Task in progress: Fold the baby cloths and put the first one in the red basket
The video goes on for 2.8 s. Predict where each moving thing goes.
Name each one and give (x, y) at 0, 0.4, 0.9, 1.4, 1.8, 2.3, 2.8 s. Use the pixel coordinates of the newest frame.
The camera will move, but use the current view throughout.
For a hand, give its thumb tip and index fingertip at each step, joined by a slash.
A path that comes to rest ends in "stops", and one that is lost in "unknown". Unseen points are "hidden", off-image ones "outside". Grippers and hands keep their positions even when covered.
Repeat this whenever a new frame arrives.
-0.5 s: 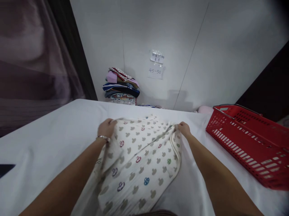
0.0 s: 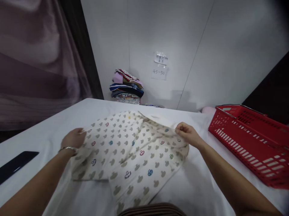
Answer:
cream mushroom-print baby cloth: (133, 153) (131, 157) (139, 157) (129, 160) (131, 163) (133, 133) (161, 74)
left hand: (89, 131)/(88, 130) (141, 133)/(145, 127) (124, 123)/(123, 124) unknown
right hand: (177, 131)/(177, 131) (170, 161)/(168, 162) (198, 186)/(190, 168) (176, 179)/(171, 156) (167, 183)/(160, 174) (179, 110)/(178, 111) (196, 83)/(196, 81)

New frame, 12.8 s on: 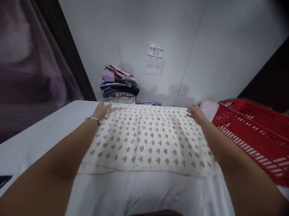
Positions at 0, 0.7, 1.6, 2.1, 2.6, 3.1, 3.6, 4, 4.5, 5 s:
cream mushroom-print baby cloth: (149, 138) (146, 141) (139, 138) (129, 137) (129, 136) (120, 140) (118, 139) (120, 140) (123, 142) (133, 141)
left hand: (114, 102)/(107, 100) (87, 170)/(92, 162) (46, 168)/(46, 162) (36, 165)/(46, 165) (30, 168)/(39, 168) (32, 168)/(38, 168) (23, 170)/(32, 174) (31, 168)/(35, 174) (32, 170)/(37, 171) (31, 169)/(33, 166)
right hand: (190, 107)/(191, 103) (192, 178)/(186, 170) (73, 166)/(69, 166) (45, 161)/(54, 155) (58, 154)/(53, 157) (34, 175)/(30, 179) (36, 180)/(28, 178) (35, 183)/(30, 179) (71, 181)/(61, 177) (90, 171)/(90, 169)

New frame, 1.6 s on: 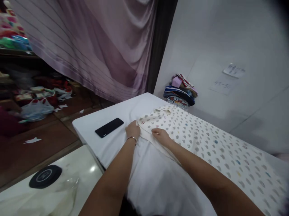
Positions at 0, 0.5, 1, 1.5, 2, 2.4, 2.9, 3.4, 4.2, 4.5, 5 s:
cream mushroom-print baby cloth: (208, 144) (196, 138) (200, 137) (195, 135) (193, 134) (195, 135) (195, 139) (200, 143) (198, 141) stops
left hand: (137, 126)/(137, 121) (136, 121)/(137, 123) (135, 121)/(136, 123) (136, 121)/(137, 123) (133, 120)/(135, 125) (137, 121)/(137, 125) (134, 122)/(135, 124) (132, 122)/(131, 120) (131, 122)/(130, 120) stops
right hand: (153, 133)/(150, 132) (137, 121)/(140, 120) (145, 121)/(141, 121) (138, 126)/(135, 126) (137, 129)/(134, 125) (137, 130)/(134, 127) (150, 142)/(146, 136) (160, 144)/(158, 142) (160, 148)/(157, 150) (161, 150)/(158, 152) (144, 138)/(143, 139)

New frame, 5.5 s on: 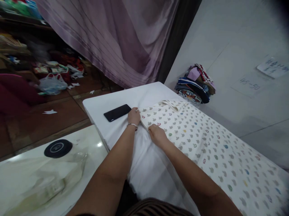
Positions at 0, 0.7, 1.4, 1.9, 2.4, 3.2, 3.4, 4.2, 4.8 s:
cream mushroom-print baby cloth: (209, 141) (209, 149) (209, 149) (207, 148) (212, 153) (215, 154) (217, 154) (215, 144) (211, 149)
left hand: (138, 111)/(138, 108) (137, 109)/(136, 108) (135, 105)/(135, 105) (145, 114)/(142, 112) (164, 148)/(165, 145) (177, 157)/(177, 153) (184, 164)/(186, 158) (191, 148)/(192, 148) (185, 161)/(185, 163)
right hand: (150, 130)/(148, 131) (156, 135)/(153, 132) (167, 146)/(165, 146) (166, 146)/(163, 145) (186, 166)/(180, 160) (231, 203)/(222, 196) (240, 201)/(231, 197) (245, 179)/(236, 177) unknown

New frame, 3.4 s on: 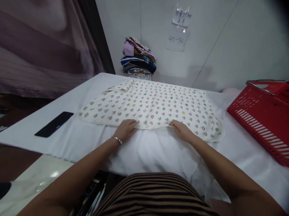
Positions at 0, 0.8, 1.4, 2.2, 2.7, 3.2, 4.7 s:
cream mushroom-print baby cloth: (154, 107) (153, 100) (153, 106) (152, 107) (153, 106) (152, 105) (146, 107)
left hand: (136, 128)/(138, 123) (139, 114)/(141, 114) (137, 126)/(139, 127) (135, 126)/(138, 127) (135, 126)/(138, 126) (137, 126)/(138, 126) (159, 128)/(161, 128)
right hand: (174, 126)/(170, 127) (174, 111)/(172, 113) unknown

